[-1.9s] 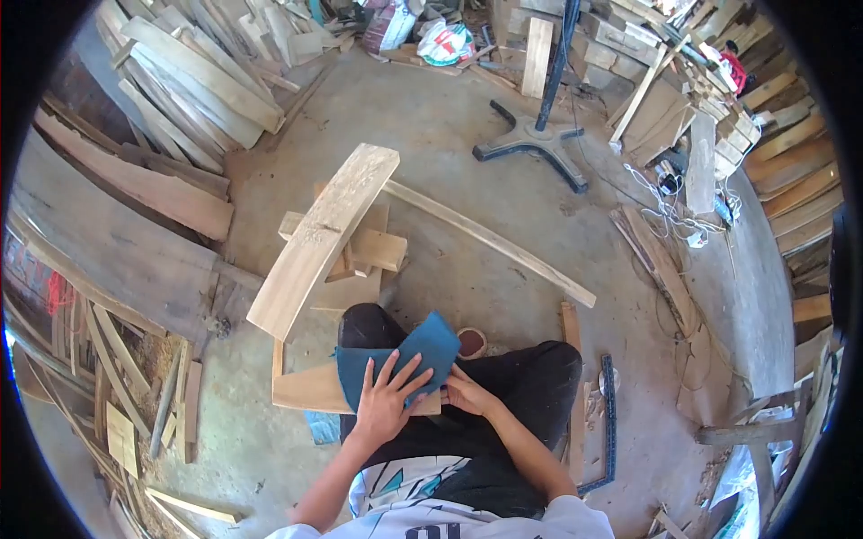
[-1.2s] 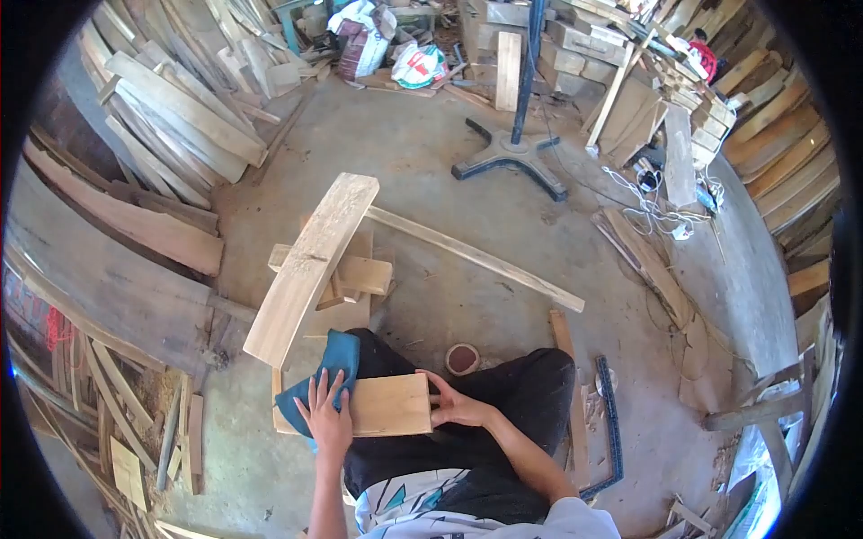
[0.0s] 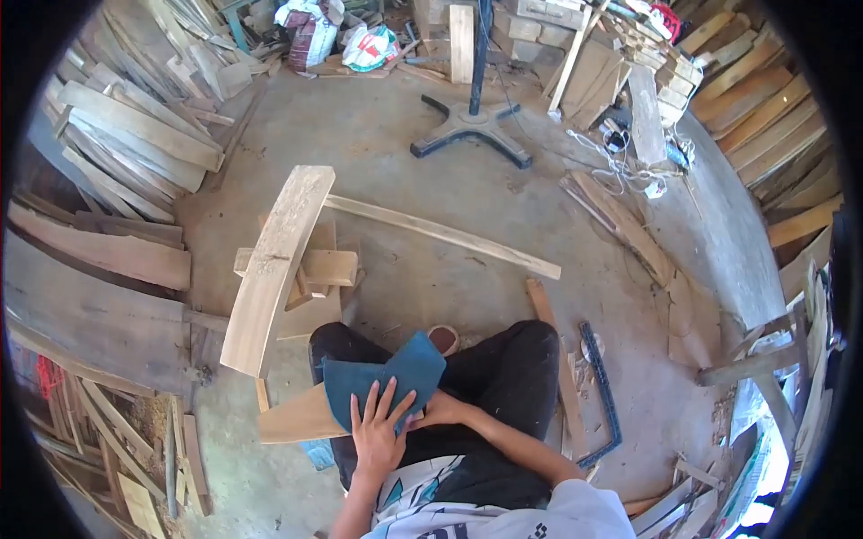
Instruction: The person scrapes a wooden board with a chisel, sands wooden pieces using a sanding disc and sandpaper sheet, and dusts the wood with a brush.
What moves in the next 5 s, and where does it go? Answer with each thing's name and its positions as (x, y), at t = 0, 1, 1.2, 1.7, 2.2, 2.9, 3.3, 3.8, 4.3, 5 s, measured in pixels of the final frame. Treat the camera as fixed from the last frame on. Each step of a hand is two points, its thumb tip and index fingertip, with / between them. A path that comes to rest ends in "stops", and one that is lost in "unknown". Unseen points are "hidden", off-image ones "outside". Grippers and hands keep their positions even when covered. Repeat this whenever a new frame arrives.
blue sandpaper sheet: (384, 384) (310, 390) (305, 386) (283, 396) (308, 398) (346, 384) (308, 401) (297, 446) (306, 405) (322, 361)
short light wooden board: (340, 410) (337, 405) (337, 402) (337, 403) (338, 405) (336, 404) (338, 413) (343, 458) (327, 422) (339, 396)
left hand: (409, 420)/(414, 395) (332, 415)/(325, 392) (330, 405)/(321, 382) (303, 410)/(292, 390) (320, 433)/(313, 410) (365, 414)/(362, 395) (323, 428)/(314, 409) (313, 477)/(303, 459) (320, 433)/(314, 426) (307, 371)/(305, 380)
right hand: (407, 433)/(396, 389) (399, 430)/(402, 359) (400, 429)/(402, 358) (399, 430)/(400, 358) (402, 430)/(402, 359) (401, 428)/(407, 359) (394, 429)/(397, 358) (406, 463)/(389, 408) (396, 430)/(393, 380) (425, 350)/(395, 360)

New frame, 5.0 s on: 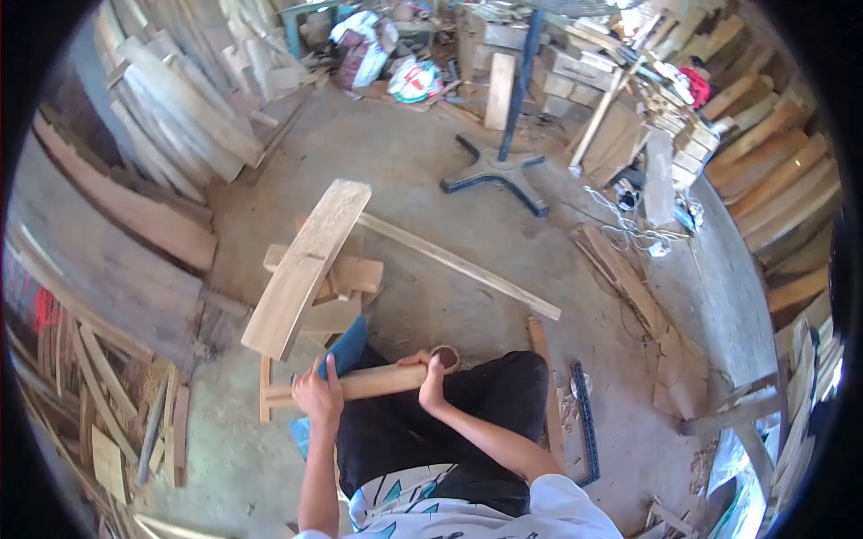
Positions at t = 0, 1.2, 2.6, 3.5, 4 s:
blue sandpaper sheet: (343, 350) (343, 381) (278, 415) (274, 405) (296, 398)
short light wooden board: (351, 385) (353, 392) (309, 420) (305, 409) (329, 400)
left hand: (329, 356)/(322, 366) (357, 400)/(357, 374) (309, 434)/(281, 413) (304, 422)/(276, 402) (328, 415)/(300, 395)
right hand: (435, 356)/(405, 364) (401, 407)/(416, 389) (545, 474)/(553, 452) (526, 443)/(531, 430) (544, 432)/(549, 424)

